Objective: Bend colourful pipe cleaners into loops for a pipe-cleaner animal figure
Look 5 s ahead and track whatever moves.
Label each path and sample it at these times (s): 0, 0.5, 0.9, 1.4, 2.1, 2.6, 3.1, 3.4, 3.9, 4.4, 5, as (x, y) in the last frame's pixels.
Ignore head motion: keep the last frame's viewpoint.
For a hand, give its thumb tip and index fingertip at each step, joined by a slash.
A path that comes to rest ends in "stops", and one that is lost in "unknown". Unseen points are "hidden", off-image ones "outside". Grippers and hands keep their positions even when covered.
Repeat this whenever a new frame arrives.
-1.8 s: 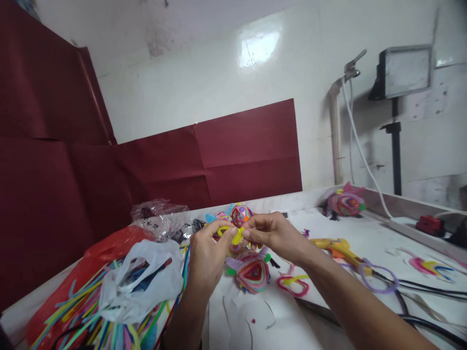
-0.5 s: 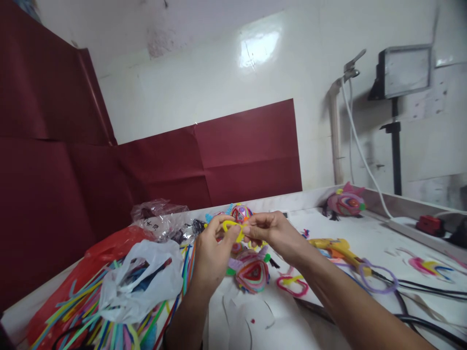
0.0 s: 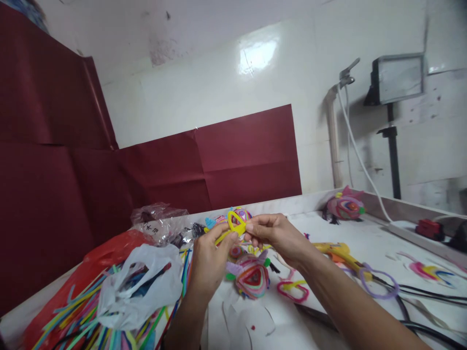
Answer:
yellow pipe cleaner: (236, 225) (238, 226) (242, 228) (240, 230) (239, 229) (239, 230) (241, 231) (243, 231) (241, 231) (245, 229) (245, 228)
left hand: (234, 233)/(240, 231) (237, 235)/(241, 244) (235, 232)/(241, 244) (236, 233)/(240, 238) (235, 237)/(239, 242) (233, 242)/(238, 244) (232, 244)/(235, 251) (232, 246)/(238, 250) (226, 231)/(238, 245) (243, 233)/(238, 237) (241, 231)/(237, 234)
right hand: (244, 226)/(247, 236) (246, 226)/(248, 236) (247, 225)/(250, 232) (244, 230)/(249, 235) (241, 237)/(248, 242) (241, 240)/(247, 243) (245, 241)/(253, 246) (246, 241)/(254, 246) (241, 238)/(250, 245) (243, 242)/(246, 245) (240, 242)/(244, 246)

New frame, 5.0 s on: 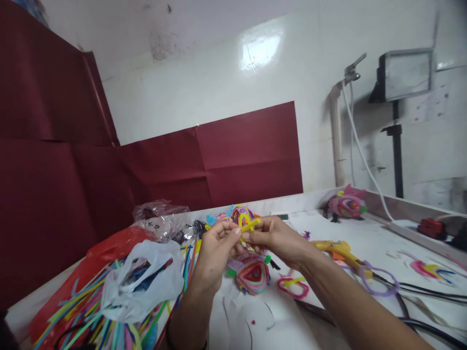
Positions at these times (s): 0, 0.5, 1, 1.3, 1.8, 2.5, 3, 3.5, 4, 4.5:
left hand: (243, 228)/(239, 231) (246, 229)/(244, 235) (243, 229)/(242, 238) (239, 227)/(239, 231) (240, 228)/(237, 230) (242, 225)/(240, 232) (242, 224)/(239, 231) (255, 232)/(245, 228) (252, 232)/(244, 227) (244, 225)/(242, 229)
right hand: (241, 239)/(245, 243) (242, 243)/(248, 230) (239, 243)/(247, 227) (245, 224)/(249, 225) (244, 228)/(250, 227) (241, 229)/(247, 226) (244, 230)/(251, 237) (245, 223)/(249, 228) (247, 223)/(249, 229) (244, 227)/(247, 231)

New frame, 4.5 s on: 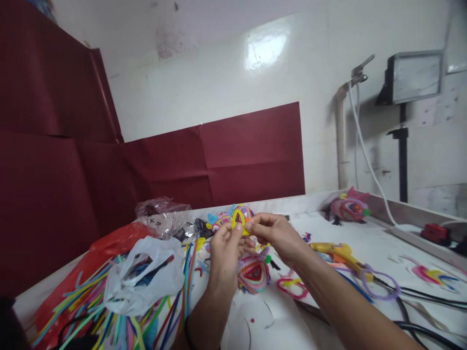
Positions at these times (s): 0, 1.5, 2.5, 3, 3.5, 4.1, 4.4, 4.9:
yellow pipe cleaner: (239, 223) (256, 236) (240, 224) (240, 223) (240, 224) (240, 224) (241, 224) (242, 228)
left hand: (246, 223)/(244, 228) (259, 234)/(259, 243) (243, 223)/(244, 228) (245, 223)/(235, 225) (243, 223)/(240, 229) (240, 223)/(236, 226) (242, 222)/(238, 227) (237, 221)/(236, 223)
right hand: (246, 226)/(249, 230) (260, 242)/(256, 229) (243, 230)/(242, 228) (242, 229)/(242, 232) (241, 229)/(244, 233) (243, 227)/(244, 233) stops

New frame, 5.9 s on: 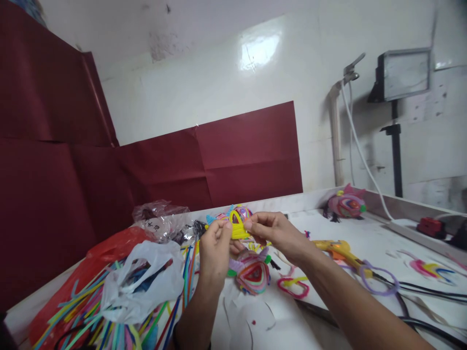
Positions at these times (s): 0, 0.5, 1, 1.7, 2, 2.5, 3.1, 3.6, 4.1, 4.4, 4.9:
yellow pipe cleaner: (238, 227) (236, 225) (235, 225) (236, 223) (234, 222) (234, 223) (234, 220) (234, 217) (237, 216) (237, 218) (241, 219)
left hand: (233, 223)/(233, 227) (230, 222)/(232, 227) (231, 222)/(233, 226) (233, 223)/(233, 226) (231, 224)/(233, 226) (230, 224)/(233, 226) (233, 222)/(231, 222) (234, 225)/(237, 233) (238, 227)/(238, 228) (236, 228)/(237, 231) (240, 229)/(241, 234)
right hand: (245, 225)/(251, 236) (244, 234)/(248, 240) (245, 235)/(246, 238) (245, 229)/(248, 235) (240, 228)/(244, 232) (242, 229)/(242, 232) (243, 224)/(242, 228) (243, 225)/(242, 226) (246, 218)/(247, 226) stops

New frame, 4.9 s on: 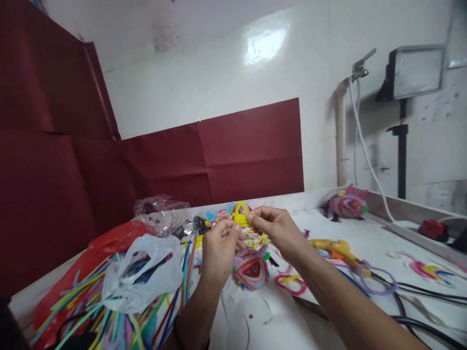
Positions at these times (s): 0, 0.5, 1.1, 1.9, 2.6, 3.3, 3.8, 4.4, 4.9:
yellow pipe cleaner: (241, 215) (242, 215) (245, 219) (238, 224) (237, 226) (244, 228) stops
left hand: (240, 224)/(240, 229) (245, 224)/(243, 227) (242, 222)/(239, 220) (235, 220)/(234, 222) (234, 222)/(234, 224) (240, 222)/(239, 227) stops
right hand: (246, 216)/(249, 223) (246, 216)/(250, 223) (246, 221)/(254, 230) (248, 236)/(245, 220) (245, 232)/(244, 227) (241, 228)/(247, 234) stops

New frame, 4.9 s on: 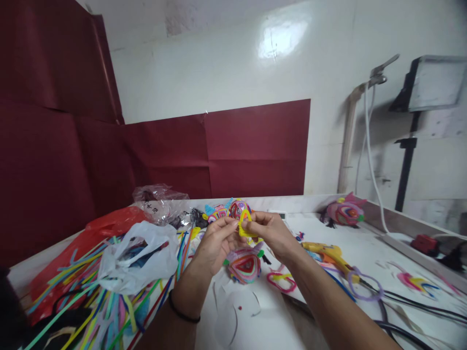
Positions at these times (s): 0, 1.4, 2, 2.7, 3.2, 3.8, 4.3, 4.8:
left hand: (240, 223)/(237, 224) (242, 221)/(240, 226) (243, 222)/(241, 227) (240, 217)/(242, 224) (237, 218)/(235, 226) (240, 220)/(236, 226) (245, 221)/(241, 225) (238, 223)/(243, 237)

